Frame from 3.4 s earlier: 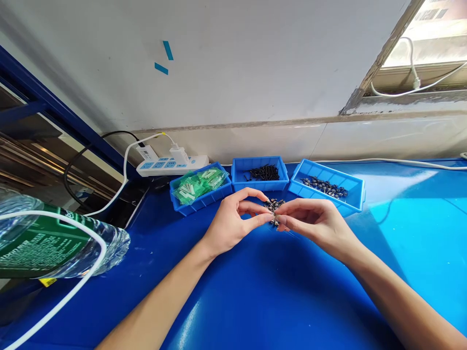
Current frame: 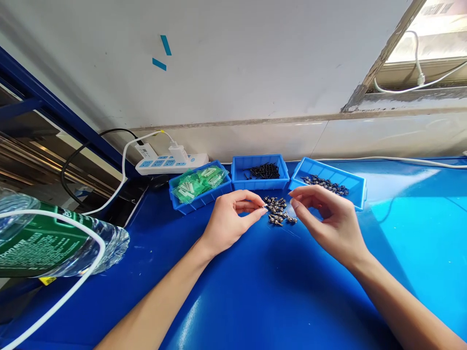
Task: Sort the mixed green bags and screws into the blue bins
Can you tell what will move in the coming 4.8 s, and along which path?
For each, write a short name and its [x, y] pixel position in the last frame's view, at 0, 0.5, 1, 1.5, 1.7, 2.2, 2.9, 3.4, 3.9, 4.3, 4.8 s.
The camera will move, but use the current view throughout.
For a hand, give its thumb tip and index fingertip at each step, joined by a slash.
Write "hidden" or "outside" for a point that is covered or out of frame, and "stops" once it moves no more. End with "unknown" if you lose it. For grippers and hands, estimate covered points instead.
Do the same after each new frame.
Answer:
small metal screw: hidden hidden hidden [270, 209] [274, 213] [275, 214] [312, 183] hidden hidden hidden hidden
small metal screw: hidden hidden hidden hidden hidden hidden hidden hidden [267, 208] [274, 209] [290, 200]
left hand: [269, 211]/[264, 207] [277, 206]/[270, 209] [262, 218]/[268, 221] [272, 213]/[269, 197] [274, 215]/[268, 195] [273, 212]/[272, 195] [266, 220]/[275, 215] [262, 215]/[272, 214] [264, 208]/[269, 209] [273, 211]/[261, 197] [272, 214]/[277, 208]
right hand: [290, 201]/[289, 201] [277, 222]/[274, 217] [321, 179]/[320, 175] [278, 215]/[270, 213] [274, 217]/[272, 211] [276, 219]/[274, 218] [316, 184]/[312, 183] [305, 190]/[299, 190] [294, 195]/[291, 196] [275, 215]/[272, 212] [290, 203]/[292, 202]

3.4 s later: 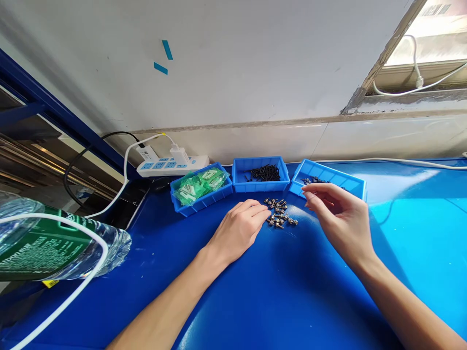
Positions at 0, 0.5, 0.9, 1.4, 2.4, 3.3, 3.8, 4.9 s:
small metal screw: hidden [268, 210] [275, 212] [291, 202] hidden hidden hidden hidden
small metal screw: hidden hidden hidden hidden [270, 210] [303, 193] hidden hidden
small metal screw: hidden hidden hidden hidden hidden hidden [263, 214] [281, 213]
left hand: [262, 217]/[273, 216] [265, 210]/[270, 211] [274, 213]/[262, 199] [273, 216]/[278, 210] [272, 213]/[265, 206] [261, 217]/[274, 210] [259, 215]/[267, 217] [273, 210]/[275, 206]
right hand: [305, 193]/[300, 192] [295, 198]/[292, 198] [276, 217]/[273, 214] [291, 205]/[293, 205] [288, 208]/[284, 204] [303, 196]/[303, 196] [312, 193]/[306, 193] [283, 216]/[282, 216]

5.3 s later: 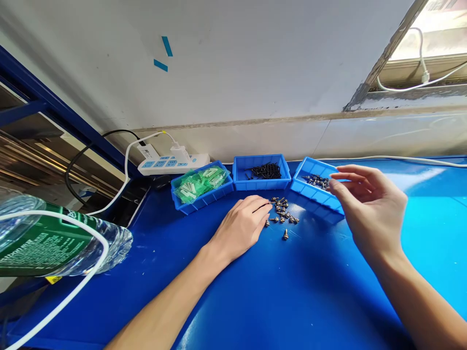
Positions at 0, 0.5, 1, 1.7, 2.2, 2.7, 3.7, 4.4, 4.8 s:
small metal screw: hidden hidden hidden [273, 209] [277, 212] [285, 213] [279, 213] [282, 212] [322, 180]
left hand: [267, 214]/[274, 209] [257, 211]/[269, 211] [269, 218]/[272, 220] [279, 210]/[268, 210] [280, 210]/[269, 201] [272, 208]/[276, 209] [279, 216]/[263, 205] [279, 218]/[274, 208] [276, 229]/[280, 232]
right hand: [326, 179]/[335, 172] [303, 192]/[303, 189] [300, 194]/[299, 193] [285, 206]/[286, 203] [275, 221]/[275, 214] [279, 217]/[287, 215] [281, 215]/[277, 210] [284, 214]/[287, 218] [324, 179]/[321, 181]

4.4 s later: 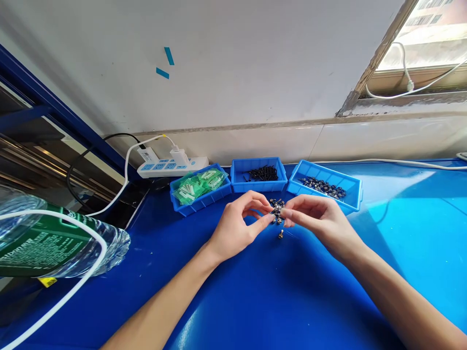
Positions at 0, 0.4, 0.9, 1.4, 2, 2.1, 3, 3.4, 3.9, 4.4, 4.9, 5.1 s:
small metal screw: [277, 212] [315, 181] hidden hidden hidden hidden hidden hidden hidden hidden hidden hidden
small metal screw: hidden hidden hidden hidden [249, 207] [251, 207] [272, 215] [319, 183] hidden hidden hidden hidden
small metal screw: hidden hidden hidden hidden hidden hidden hidden hidden [274, 217] [271, 209] [315, 189] hidden
pile of metal screws: [277, 210] [277, 210] [277, 210] [272, 213] [258, 208] [258, 208] [266, 206] stops
left hand: [275, 218]/[270, 209] [273, 229]/[276, 232] [267, 220]/[272, 224] [253, 216]/[260, 217] [249, 211]/[251, 211] [254, 209]/[253, 208] [276, 215]/[262, 211] [278, 235]/[284, 234] [272, 219]/[279, 218] [271, 207]/[263, 202] [270, 227]/[271, 225] [267, 225]/[270, 225]
right hand: [278, 213]/[282, 217] [317, 180]/[315, 182] [284, 246]/[276, 208] [274, 227]/[266, 204] [260, 214]/[257, 208] [261, 220]/[261, 208] [270, 219]/[270, 217] [319, 183]/[317, 181] [298, 189]/[295, 192] [268, 214]/[271, 212] [313, 190]/[315, 195] [319, 183]/[316, 183]

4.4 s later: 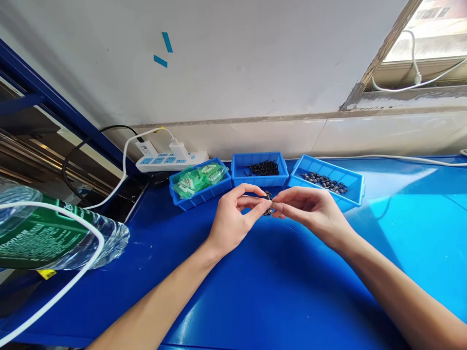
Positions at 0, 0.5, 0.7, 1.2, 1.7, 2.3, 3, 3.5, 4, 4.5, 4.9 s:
small metal screw: [272, 203] [318, 183] hidden hidden hidden hidden hidden hidden hidden hidden hidden
small metal screw: hidden hidden hidden hidden hidden [274, 206] [319, 174] hidden hidden hidden hidden
small metal screw: hidden hidden hidden hidden hidden hidden hidden [259, 205] [265, 199] [274, 205] hidden
left hand: [273, 201]/[264, 197] [271, 221]/[271, 220] [268, 220]/[270, 220] [263, 214]/[267, 217] [260, 213]/[267, 217] [270, 209]/[262, 185] [259, 211]/[264, 209] [256, 205]/[263, 206] [269, 203]/[258, 195] [274, 203]/[265, 197] [257, 210]/[267, 207]
right hand: [270, 208]/[272, 206] [316, 185]/[318, 189] [322, 178]/[319, 177] [300, 185]/[297, 185] [295, 184]/[295, 186] [274, 210]/[273, 210] [317, 173]/[321, 183] [299, 184]/[295, 189] [274, 205]/[271, 203] [272, 211]/[273, 211] [323, 176]/[323, 173]

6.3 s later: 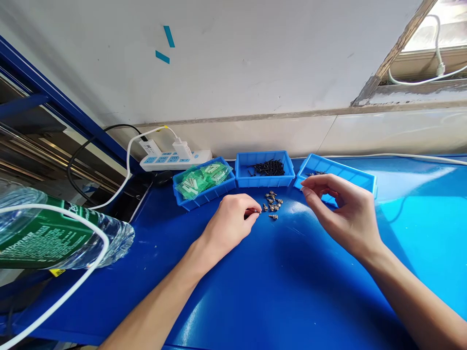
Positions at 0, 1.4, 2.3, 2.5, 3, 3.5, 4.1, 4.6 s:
small metal screw: [260, 211] [300, 197] hidden hidden hidden hidden hidden hidden
small metal screw: hidden hidden hidden [263, 206] [279, 210] [329, 182] hidden hidden
left hand: [257, 211]/[265, 215] [265, 207]/[273, 203] [260, 209]/[270, 208] [261, 207]/[271, 200] [281, 210]/[270, 187] [266, 214]/[272, 218] [263, 212]/[270, 215] [268, 206]/[274, 206]
right hand: [304, 189]/[302, 191] [291, 201]/[297, 199] [306, 186]/[303, 182] [301, 188]/[299, 186] [278, 216]/[277, 213] [327, 183]/[330, 187] [318, 183]/[315, 184] [299, 194]/[295, 195]

